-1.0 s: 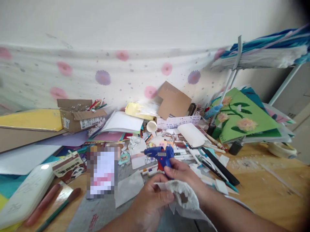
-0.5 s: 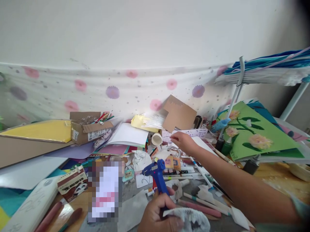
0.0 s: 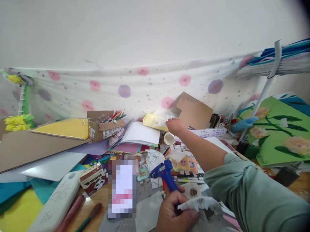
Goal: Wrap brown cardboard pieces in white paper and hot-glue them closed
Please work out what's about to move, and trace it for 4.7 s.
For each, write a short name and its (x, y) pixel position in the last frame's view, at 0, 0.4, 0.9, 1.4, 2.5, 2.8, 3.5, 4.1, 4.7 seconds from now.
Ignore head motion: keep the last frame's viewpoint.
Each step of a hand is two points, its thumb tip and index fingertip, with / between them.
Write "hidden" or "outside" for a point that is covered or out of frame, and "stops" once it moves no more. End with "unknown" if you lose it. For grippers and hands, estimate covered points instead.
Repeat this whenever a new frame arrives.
blue hot glue gun: (165, 171) (169, 175) (178, 179) (203, 192) (207, 198) (204, 193) (201, 197) (214, 210) (255, 196)
cardboard piece wrapped in white paper: (202, 206) (214, 219) outside outside outside outside outside outside (202, 206)
left hand: (198, 215)/(189, 212) (207, 227)/(195, 221) outside outside outside outside outside outside (199, 205)/(195, 191)
right hand: (168, 129)/(168, 124) (166, 122)/(166, 117) unknown

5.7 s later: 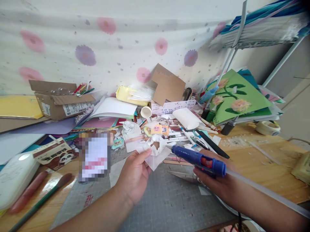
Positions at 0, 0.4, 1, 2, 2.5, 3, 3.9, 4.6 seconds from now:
blue hot glue gun: (202, 162) (202, 166) (194, 177) (194, 178) (223, 150) (256, 144) hidden (266, 155)
cardboard piece wrapped in white paper: (156, 149) (156, 149) (156, 149) (155, 149) (157, 152) (158, 151) (161, 154) (173, 166)
long translucent glue stick: (269, 193) (270, 202) (249, 214) (252, 219) (299, 175) outside hidden outside
left hand: (152, 149)/(150, 140) (152, 149)/(151, 141) (153, 150)/(152, 141) (152, 149)/(152, 142) (155, 150)/(154, 142) (156, 151)/(154, 141) (158, 154)/(157, 143) (167, 164)/(169, 155)
right hand: (195, 169)/(196, 170) (196, 171)/(199, 173) (194, 184)/(180, 171) (195, 181)/(190, 180) (213, 157)/(211, 156) (248, 146)/(247, 146) unknown

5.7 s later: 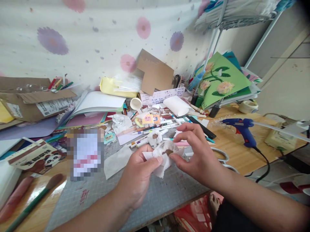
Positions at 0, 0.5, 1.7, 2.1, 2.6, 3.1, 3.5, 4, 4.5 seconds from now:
cardboard piece wrapped in white paper: (164, 155) (165, 152) (168, 161) (167, 161) (167, 160) (174, 152) (174, 155) (168, 153) (169, 154)
left hand: (164, 156)/(156, 159) (163, 153)/(160, 151) (166, 160)/(160, 158) (166, 161)/(163, 157) (168, 161)/(165, 157) (167, 164)/(168, 158) (178, 170)/(176, 154) (164, 159)/(164, 163) (165, 159)/(165, 163)
right hand: (175, 153)/(175, 144) (180, 161)/(176, 134) (181, 158)/(178, 143) (176, 163)/(174, 145) (170, 168)/(165, 143) (177, 161)/(174, 141) (178, 163)/(175, 144) (177, 164)/(173, 141) (185, 152)/(181, 142)

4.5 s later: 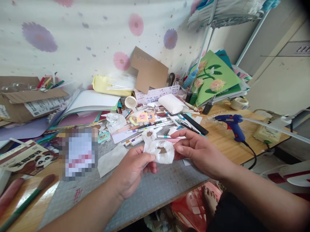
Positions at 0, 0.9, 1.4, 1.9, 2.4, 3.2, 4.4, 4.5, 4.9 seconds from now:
cardboard piece wrapped in white paper: (161, 151) (161, 156) (160, 153) (162, 152) (161, 149) (158, 154) (152, 147) stops
long translucent glue stick: (277, 130) (277, 130) (277, 130) (277, 130) (277, 130) (277, 130) (302, 127) (303, 127) (296, 139)
left hand: (157, 156)/(157, 159) (158, 154)/(159, 155) (160, 153)/(158, 148) (155, 146)/(162, 151) (137, 138)/(150, 141) (157, 152)/(147, 168) (151, 142)/(154, 144) stops
right hand: (175, 148)/(173, 138) (168, 167)/(165, 153) (165, 169)/(164, 153) (164, 157)/(164, 154) (163, 156)/(165, 152) (163, 156)/(164, 150) (242, 127)/(246, 132) (241, 127)/(246, 131) (235, 124)/(243, 126)

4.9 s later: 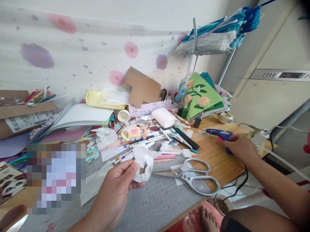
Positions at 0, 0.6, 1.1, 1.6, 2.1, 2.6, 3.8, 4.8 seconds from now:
blue hot glue gun: (223, 136) (189, 169) (172, 171) (177, 171) (163, 145) (130, 156) (128, 157) (157, 160)
cardboard piece wrapped in white paper: (143, 165) (142, 164) (141, 164) (142, 164) (139, 161) (164, 194) (163, 209) (134, 160)
long translucent glue stick: (274, 155) (233, 174) (214, 187) (222, 187) (213, 165) (189, 164) (187, 174) (199, 169)
left hand: (140, 162)/(144, 163) (140, 164)/(147, 163) (141, 165)/(148, 164) (141, 165)/(146, 166) (136, 161)/(138, 159) (152, 196)/(155, 195) (153, 205)/(151, 206) (133, 158)/(134, 162)
right hand: (223, 139)/(230, 141) (184, 180)/(181, 164) (170, 177)/(161, 164) (172, 179)/(168, 169) (163, 150)/(161, 146) (142, 164)/(137, 162) (150, 155)/(148, 178) (157, 175)/(156, 169)

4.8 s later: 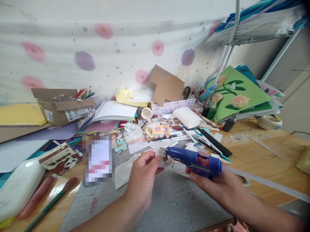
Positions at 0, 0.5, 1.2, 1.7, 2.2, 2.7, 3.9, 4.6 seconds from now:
blue hot glue gun: (198, 161) (197, 170) (207, 164) (199, 173) (206, 168) (211, 168) (199, 171) (204, 169)
long translucent glue stick: (266, 183) (262, 202) (275, 192) (272, 214) (275, 202) (283, 197) (273, 210) (282, 207)
left hand: (163, 154)/(164, 158) (162, 154)/(162, 159) (161, 156)/(161, 163) stops
right hand: (191, 176)/(188, 170) (192, 178)/(180, 164) (201, 173)/(203, 177) (193, 180)/(187, 173) (199, 175)/(200, 177) (204, 176)/(203, 178) (195, 178)/(191, 177) (200, 177)/(199, 179)

